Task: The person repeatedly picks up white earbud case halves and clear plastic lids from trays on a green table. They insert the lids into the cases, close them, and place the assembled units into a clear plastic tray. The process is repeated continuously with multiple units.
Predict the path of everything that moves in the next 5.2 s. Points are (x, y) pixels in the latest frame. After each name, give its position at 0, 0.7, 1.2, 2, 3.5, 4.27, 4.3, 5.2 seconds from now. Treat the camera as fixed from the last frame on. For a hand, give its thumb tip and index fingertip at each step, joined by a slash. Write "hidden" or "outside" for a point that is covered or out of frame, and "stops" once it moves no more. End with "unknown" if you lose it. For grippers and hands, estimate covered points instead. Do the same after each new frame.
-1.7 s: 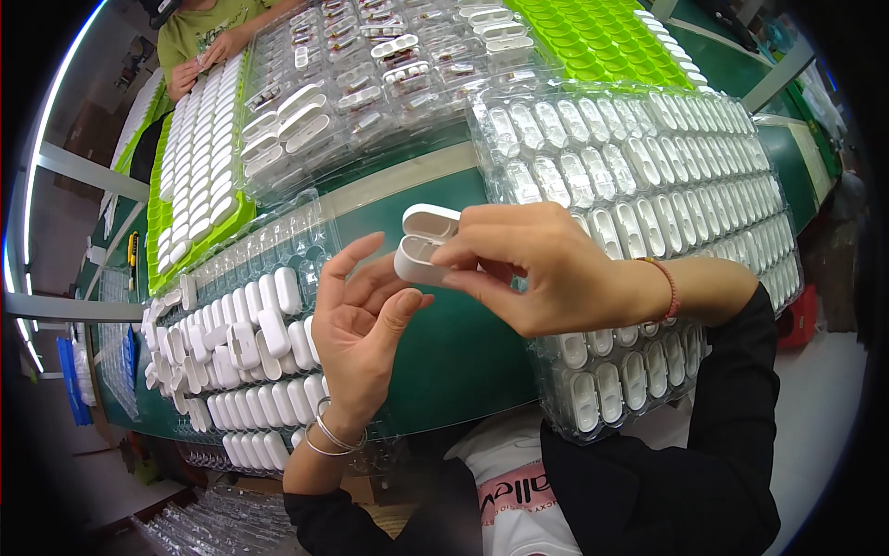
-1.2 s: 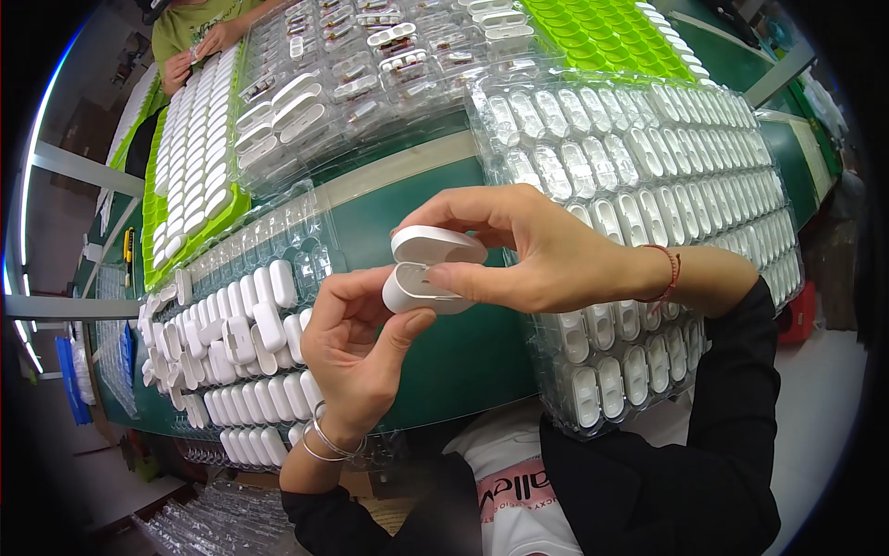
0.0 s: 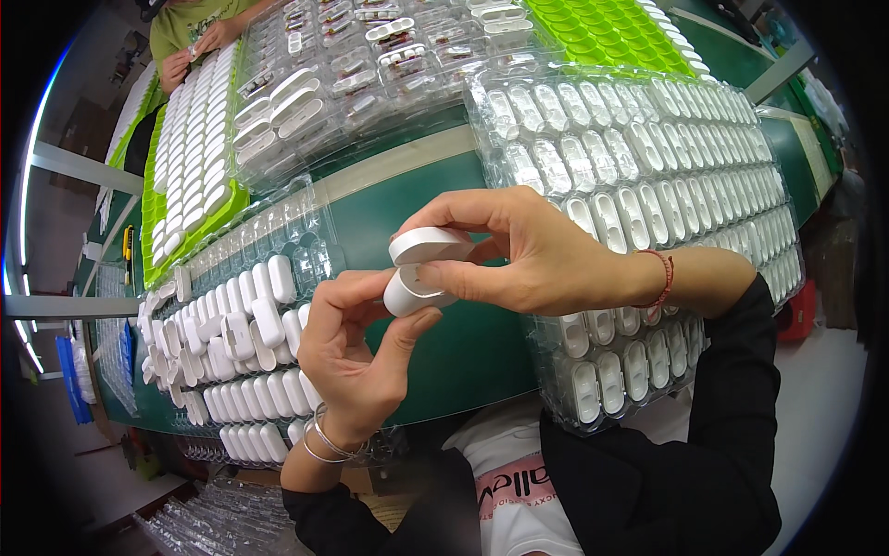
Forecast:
white earbud case with hinged lid: (425, 270) (428, 276) (442, 140) (519, 40) stops
white earbud case body: (282, 278) (282, 278) (282, 278) (279, 275) (412, 280) (425, 282) (427, 282) (411, 239)
white earbud case lid: hidden hidden hidden (623, 106) (440, 241) (436, 237) (437, 237) (422, 196)
left hand: (425, 316)/(391, 280) (421, 317)/(387, 285) (410, 214)/(396, 180) (288, 283)/(267, 274) (407, 299)/(390, 252) (424, 304)/(402, 260) (425, 303)/(402, 259) (418, 258)/(400, 226)
right hand: (428, 284)/(405, 249) (431, 286)/(410, 241) (479, 157)/(464, 148) (621, 108)/(641, 112) (462, 276)/(440, 240) (480, 271)/(453, 251) (482, 271)/(453, 250) (445, 261)/(424, 228)

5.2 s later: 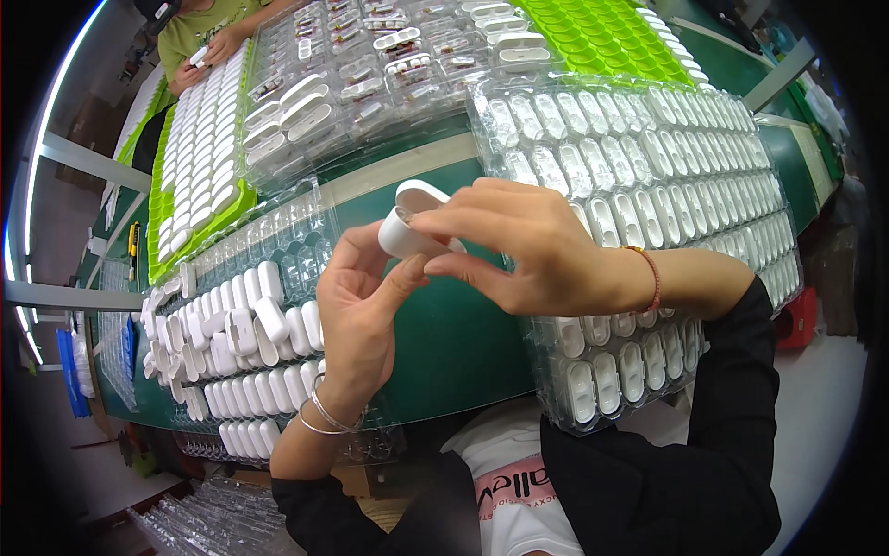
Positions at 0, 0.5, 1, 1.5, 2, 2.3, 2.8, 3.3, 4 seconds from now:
white earbud case body: (413, 239) (442, 18) (436, 27) (446, 30) stops
white earbud case lid: (424, 197) (438, 0) (433, 15) (441, 16) stops
white earbud case body: (271, 282) (271, 282) (271, 282) (271, 282) (251, 269) (264, 253) (401, 277) (411, 277) (430, 287)
white earbud case lid: hidden hidden hidden hidden (660, 102) (662, 143) (455, 223) (444, 248) (435, 248)
left hand: (419, 257)/(402, 227) (385, 325)/(384, 303) (350, 373)/(349, 363) (270, 325)/(262, 319) (254, 278)/(235, 261) (263, 265)/(249, 245) (390, 291)/(380, 252) (405, 294)/(392, 255) (432, 308)/(408, 270)
right hand: (444, 260)/(425, 227) (457, 10)/(449, 7) (449, 17)/(439, 13) (463, 23)/(451, 21) (650, 95)/(659, 113) (654, 142)/(663, 145) (471, 227)/(457, 220) (452, 261)/(445, 248) (465, 275)/(457, 269)

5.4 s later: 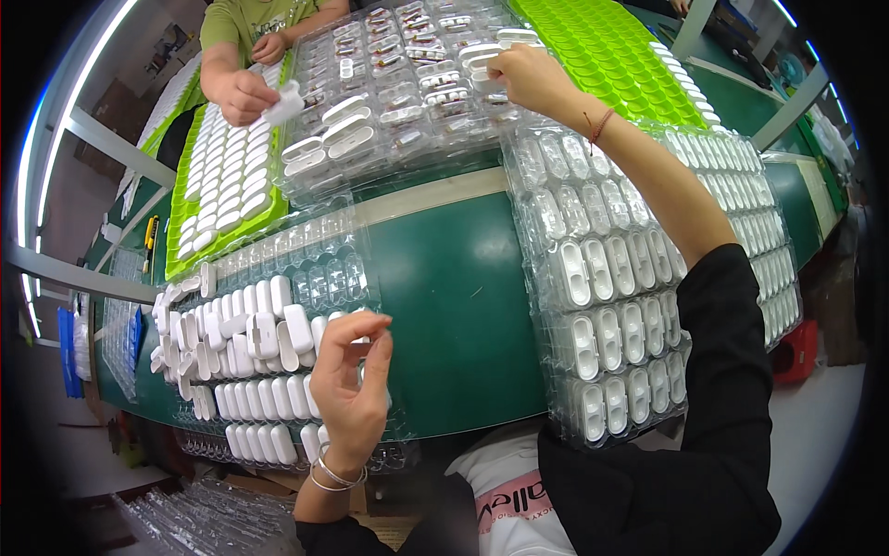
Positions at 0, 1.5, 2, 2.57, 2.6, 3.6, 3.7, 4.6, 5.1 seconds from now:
white earbud case body: hidden (421, 314) (439, 343) (431, 335) (433, 339) (433, 336) (429, 332) (438, 341) (436, 352)
white earbud case lid: hidden (506, 266) (486, 279) (475, 294) (477, 296) (469, 306) (466, 310) (464, 318) (466, 329)
left hand: (384, 341)/(380, 322) (428, 327)/(408, 294) (454, 363)/(442, 316) (447, 352)/(430, 297) (449, 356)/(432, 300) (449, 352)/(426, 295) (443, 346)/(417, 292) (458, 349)/(433, 316) (455, 355)/(431, 326)
right hand: (506, 77)/(495, 72) (513, 278)/(492, 240) (480, 289)/(454, 259) (477, 305)/(442, 267) (477, 307)/(443, 273) (470, 290)/(443, 312) (465, 300)/(443, 328) (465, 307)/(455, 329) (468, 322)/(459, 341)

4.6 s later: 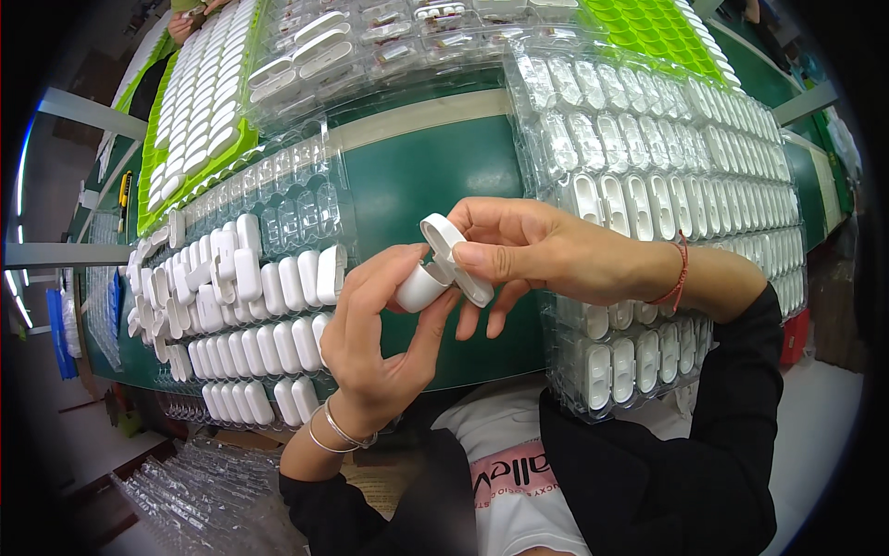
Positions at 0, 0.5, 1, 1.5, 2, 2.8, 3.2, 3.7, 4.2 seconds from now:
white earbud case body: (422, 286) (420, 300) (417, 304) (416, 306) (414, 300) (430, 284) (438, 300) (448, 72) (505, 22)
white earbud case lid: (456, 259) (459, 272) (461, 269) (462, 268) (461, 268) (449, 261) (456, 262) (447, 40) (502, 7)
left hand: (446, 295)/(416, 255) (443, 303)/(412, 267) (445, 303)/(409, 271) (445, 306)/(409, 275) (444, 305)/(406, 270) (439, 300)/(401, 251) (439, 320)/(404, 271) (404, 241)/(394, 201) (303, 282)/(298, 269)
right hand: (457, 244)/(444, 272) (460, 265)/(449, 288) (461, 260)/(450, 288) (464, 261)/(451, 286) (460, 265)/(451, 284) (456, 277)/(453, 270) (460, 272)/(448, 256) (484, 84)/(467, 71) (524, 18)/(515, 14)

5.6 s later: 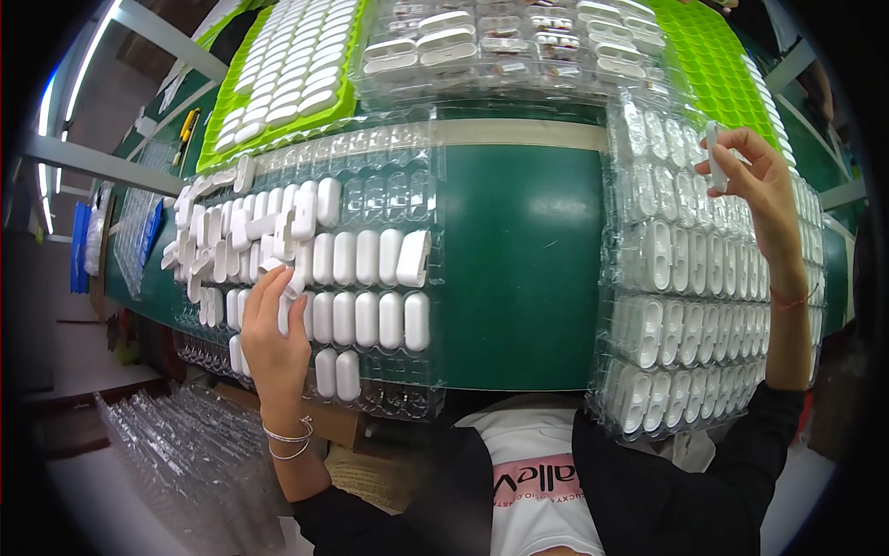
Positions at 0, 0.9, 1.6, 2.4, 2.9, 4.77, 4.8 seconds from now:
white earbud case body: (282, 278) (409, 248) (492, 226) (497, 252) (508, 251) (487, 240) (486, 243)
white earbud case lid: (715, 156) (546, 216) (545, 225) (545, 235) (538, 227) (508, 200) (506, 203)
left hand: (301, 299)/(285, 274) (428, 256)/(408, 231) (498, 245)/(491, 214) (495, 255)/(491, 213) (508, 253)/(505, 217) (495, 255)/(483, 220) (497, 261)/(487, 227)
right hand: (719, 149)/(712, 149) (558, 244)/(536, 198) (560, 238)/(538, 201) (554, 252)/(545, 217) (550, 249)/(544, 223) (527, 256)/(519, 248) (525, 259)/(518, 251)

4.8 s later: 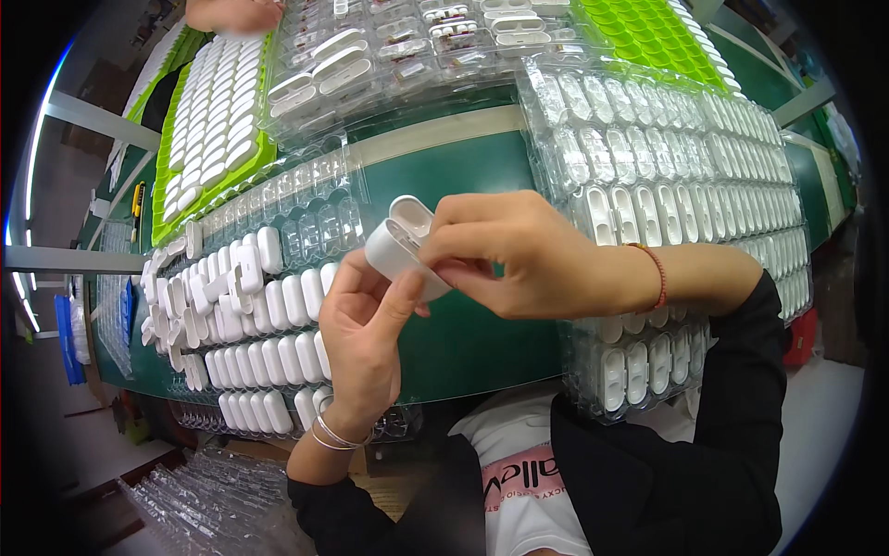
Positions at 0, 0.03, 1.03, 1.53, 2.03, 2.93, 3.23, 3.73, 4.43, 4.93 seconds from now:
white earbud case body: (403, 261) (403, 264) outside (559, 14) stops
white earbud case lid: (413, 217) (411, 220) outside outside outside outside outside outside hidden hidden
white earbud case body: hidden hidden hidden (248, 270) (242, 256) (367, 285) (405, 295) stops
white earbud case lid: hidden hidden hidden hidden (742, 113) (496, 193) (443, 246) (432, 260) stops
left hand: (408, 277)/(395, 243) (413, 282)/(400, 248) (438, 307)/(442, 275) (253, 269)/(245, 257) (247, 269)/(229, 243) (371, 302)/(358, 266) (401, 315)/(392, 279) (415, 327)/(384, 278) (414, 324)/(387, 275) (402, 321)/(384, 272)
right hand: (441, 269)/(429, 264) (440, 273)/(428, 268) outside (595, 16)/(587, 10) (739, 106)/(739, 114) (512, 199)/(490, 188) (457, 256)/(434, 241) (452, 295)/(422, 266) (455, 291)/(419, 261) (453, 281)/(419, 263)

